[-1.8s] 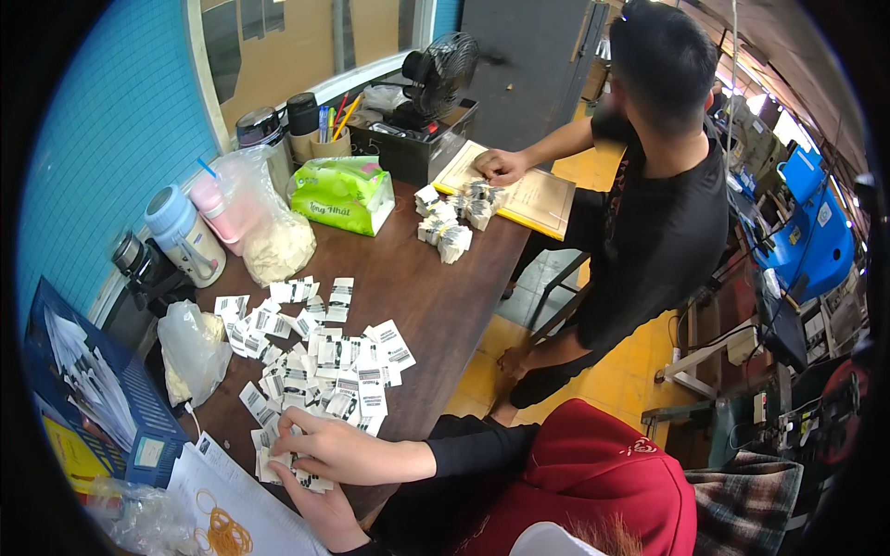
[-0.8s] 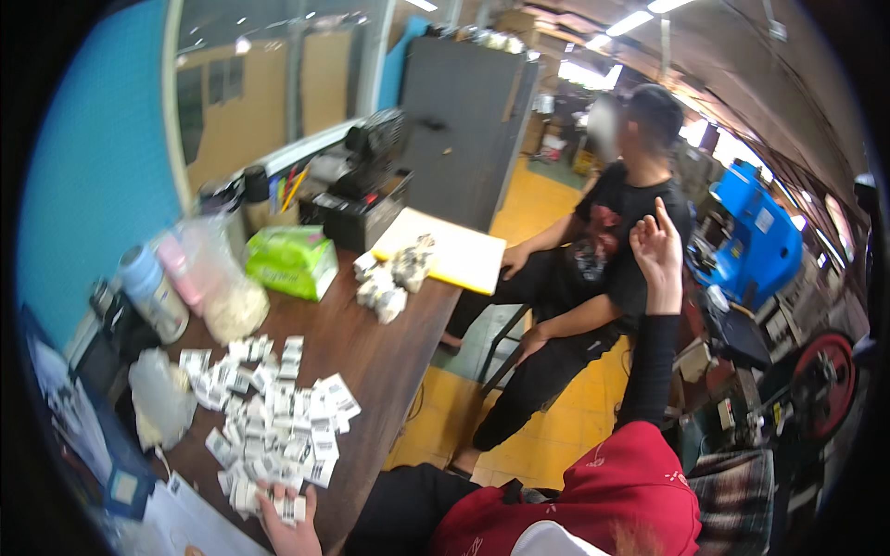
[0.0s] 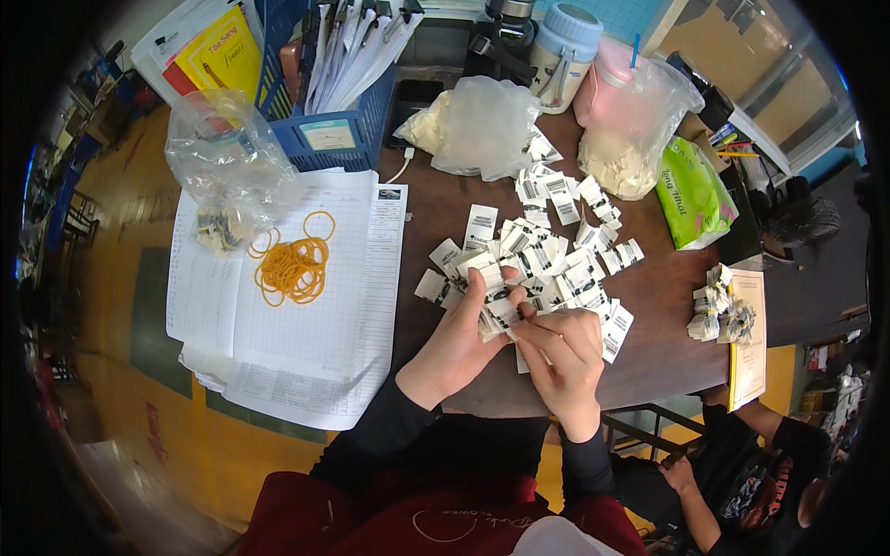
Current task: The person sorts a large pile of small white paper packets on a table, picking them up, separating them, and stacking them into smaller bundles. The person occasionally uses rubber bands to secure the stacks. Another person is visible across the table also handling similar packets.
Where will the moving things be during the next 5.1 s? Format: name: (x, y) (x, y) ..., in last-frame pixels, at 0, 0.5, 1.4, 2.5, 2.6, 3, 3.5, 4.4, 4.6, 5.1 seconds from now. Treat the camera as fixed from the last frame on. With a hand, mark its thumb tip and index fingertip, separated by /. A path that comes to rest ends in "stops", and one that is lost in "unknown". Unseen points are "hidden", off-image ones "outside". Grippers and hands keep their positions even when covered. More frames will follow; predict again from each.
stack of white paper packets: (491, 299) (491, 310) (505, 313) (508, 311) (507, 310) (499, 317) (478, 302) (515, 325) (521, 332) (484, 303)
left hand: (465, 265)/(515, 279) (450, 261)/(490, 284) (537, 345)/(542, 310) (499, 308)/(525, 304) (499, 308)/(523, 304) (476, 292)/(511, 296) (459, 282)/(489, 282) (538, 352)/(548, 342) (542, 362)/(545, 364) (507, 301)/(511, 315)
right hand: (520, 339)/(524, 327) (544, 347)/(549, 338) (540, 333)/(539, 308) (530, 341)/(530, 323) (526, 342)/(528, 328) (533, 344)/(535, 332) (532, 392)/(530, 383) (548, 328)/(544, 303) (524, 345)/(523, 272) (609, 204)/(619, 200)

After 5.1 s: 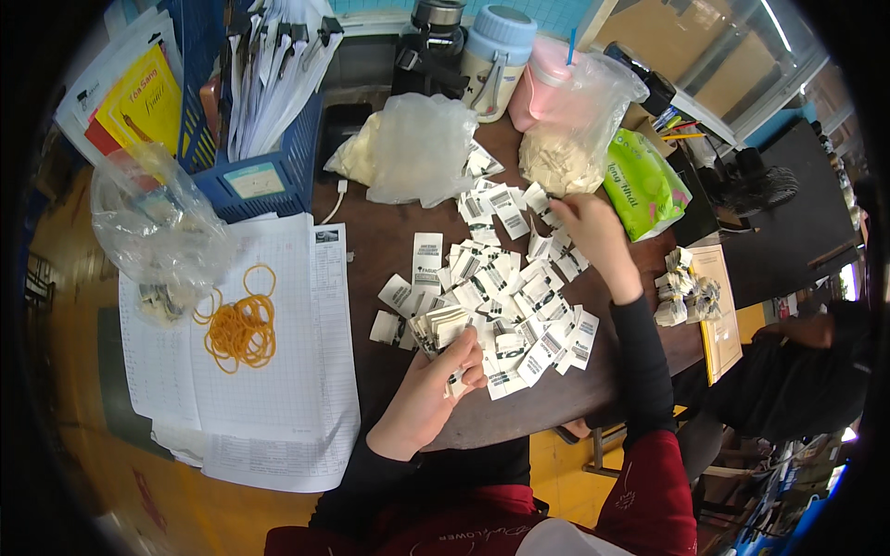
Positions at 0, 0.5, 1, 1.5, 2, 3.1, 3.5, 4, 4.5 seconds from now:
stack of white paper packets: (444, 338) (442, 340) (456, 337) (460, 347) (459, 347) (432, 334) (435, 334) (438, 337) (455, 333)
white paper packet: (540, 202) (553, 201) (461, 329) hidden hidden hidden hidden hidden hidden
white paper packet: hidden hidden hidden hidden hidden (541, 285) (542, 282) (579, 293) (489, 351)
left hand: (467, 331)/(474, 344) (421, 322)/(467, 322) (422, 317)/(475, 299) (456, 334)/(496, 334) (445, 331)/(495, 340) (422, 311)/(461, 324) (427, 312)/(463, 322) (425, 310)/(467, 320) (423, 314)/(476, 306)
right hand: (558, 208)/(566, 201) (555, 210)/(562, 187) (468, 336)/(462, 291) (489, 340)/(489, 325) (547, 268)/(547, 247) (553, 297)/(553, 271) (547, 292)/(557, 270) (573, 287)/(574, 269) (495, 344)/(500, 326)

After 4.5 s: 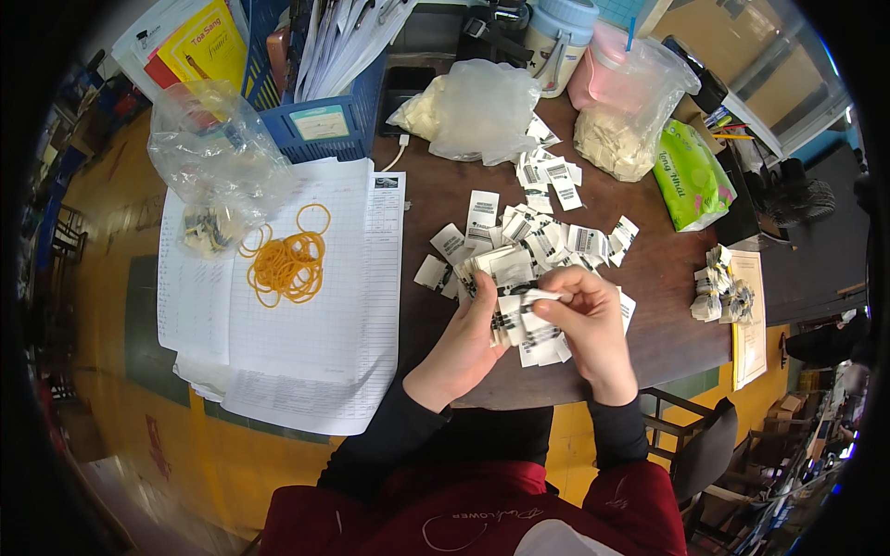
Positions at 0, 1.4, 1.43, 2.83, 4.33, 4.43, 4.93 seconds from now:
stack of white paper packets: (502, 289) (498, 293) (498, 290) (475, 280) (521, 321) (520, 321) (526, 326)
white paper packet: (587, 242) (601, 241) (600, 237) (502, 326) hidden hidden hidden
left hand: (474, 265)/(525, 267) (496, 280)/(534, 289) (500, 281)/(535, 290) (450, 258)/(499, 256) (539, 316)/(565, 316) (542, 322)/(564, 317) (547, 330)/(569, 323)
right hand: (540, 303)/(548, 286) (606, 248)/(607, 236) (610, 246)/(611, 235) (520, 332)/(529, 302) (553, 323)/(550, 304) (554, 325)/(551, 307) (563, 328)/(566, 310)

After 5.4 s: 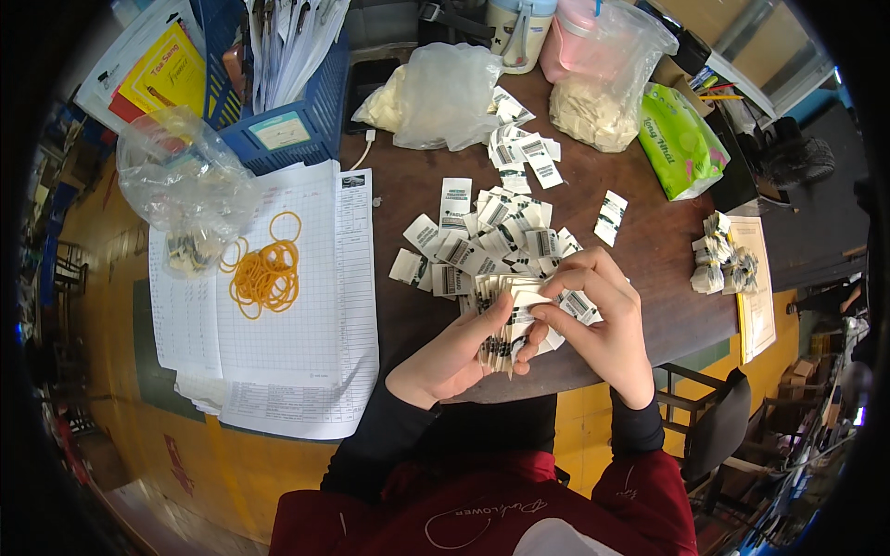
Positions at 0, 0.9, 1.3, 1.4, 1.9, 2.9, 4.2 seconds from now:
stack of white paper packets: (505, 317) (499, 309) (492, 293) (492, 294) (484, 281) (474, 288) (466, 285)
white paper packet: hidden hidden hidden hidden hidden (604, 272) (516, 296)
left hand: (495, 284)/(546, 306) (494, 293)/(541, 305) (482, 274)/(527, 282) (485, 274)/(527, 283) (468, 265)/(517, 260) (464, 264)/(507, 263) (441, 266)/(499, 252)
right hand: (542, 311)/(553, 295) (598, 258)/(600, 219) (618, 236)/(617, 224) (630, 230)/(628, 221) (514, 317)/(509, 305) (610, 273)/(617, 266) (533, 300)/(533, 296)

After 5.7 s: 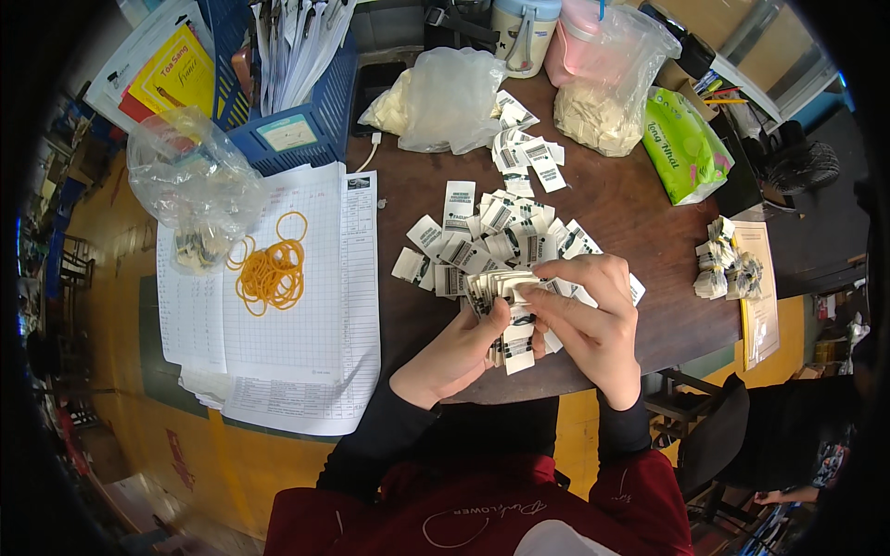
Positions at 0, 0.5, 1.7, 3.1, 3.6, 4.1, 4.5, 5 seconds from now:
stack of white paper packets: (505, 311) (508, 319) (503, 317) (519, 332) (512, 323) (521, 331) (485, 295) (432, 270)
left hand: (496, 293)/(536, 297) (513, 317)/(543, 309) (492, 280)/(537, 292) (527, 332)/(558, 329) (517, 308)/(552, 314) (529, 329)/(555, 330) (460, 281)/(526, 271) (405, 256)/(453, 238)
right hand: (543, 314)/(534, 294) (545, 318)/(548, 301) (557, 308)/(557, 301) (564, 326)/(564, 314) (572, 362)/(576, 355) (546, 333)/(540, 276) (570, 240)/(563, 206) (506, 229)/(509, 213)

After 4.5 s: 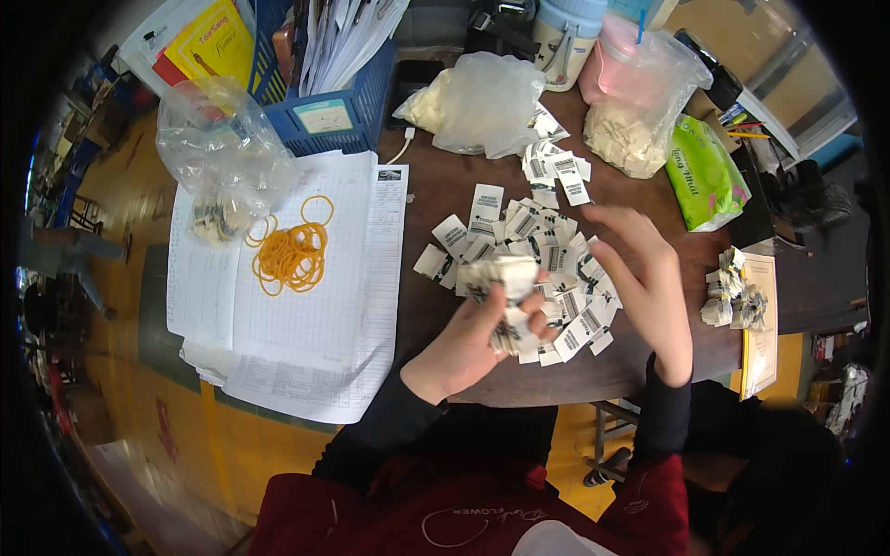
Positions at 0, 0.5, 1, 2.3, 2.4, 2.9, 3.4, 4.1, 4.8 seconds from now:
stack of white paper packets: (506, 299) (455, 268) (466, 276) (490, 290) (492, 292) (501, 292) (502, 295) (499, 293) (522, 325)
white paper packet: hidden (518, 233) (550, 241) (522, 297) (525, 307) (531, 322) (520, 335) (563, 255) (549, 325)
left hand: (485, 282)/(546, 279) (431, 252)/(479, 240) (461, 251)/(501, 253) (497, 275)/(535, 266) (506, 281)/(536, 269) (510, 282)/(540, 278) (510, 289)/(538, 284) (506, 274)/(537, 271) (543, 338)/(560, 308)
right hand: (592, 254)/(588, 221) (529, 237)/(532, 222) (557, 224)/(553, 213) (540, 295)/(539, 251) (541, 304)/(540, 267) (558, 299)/(561, 287) (547, 322)/(542, 303) (576, 299)/(583, 294) (570, 299)/(567, 285)

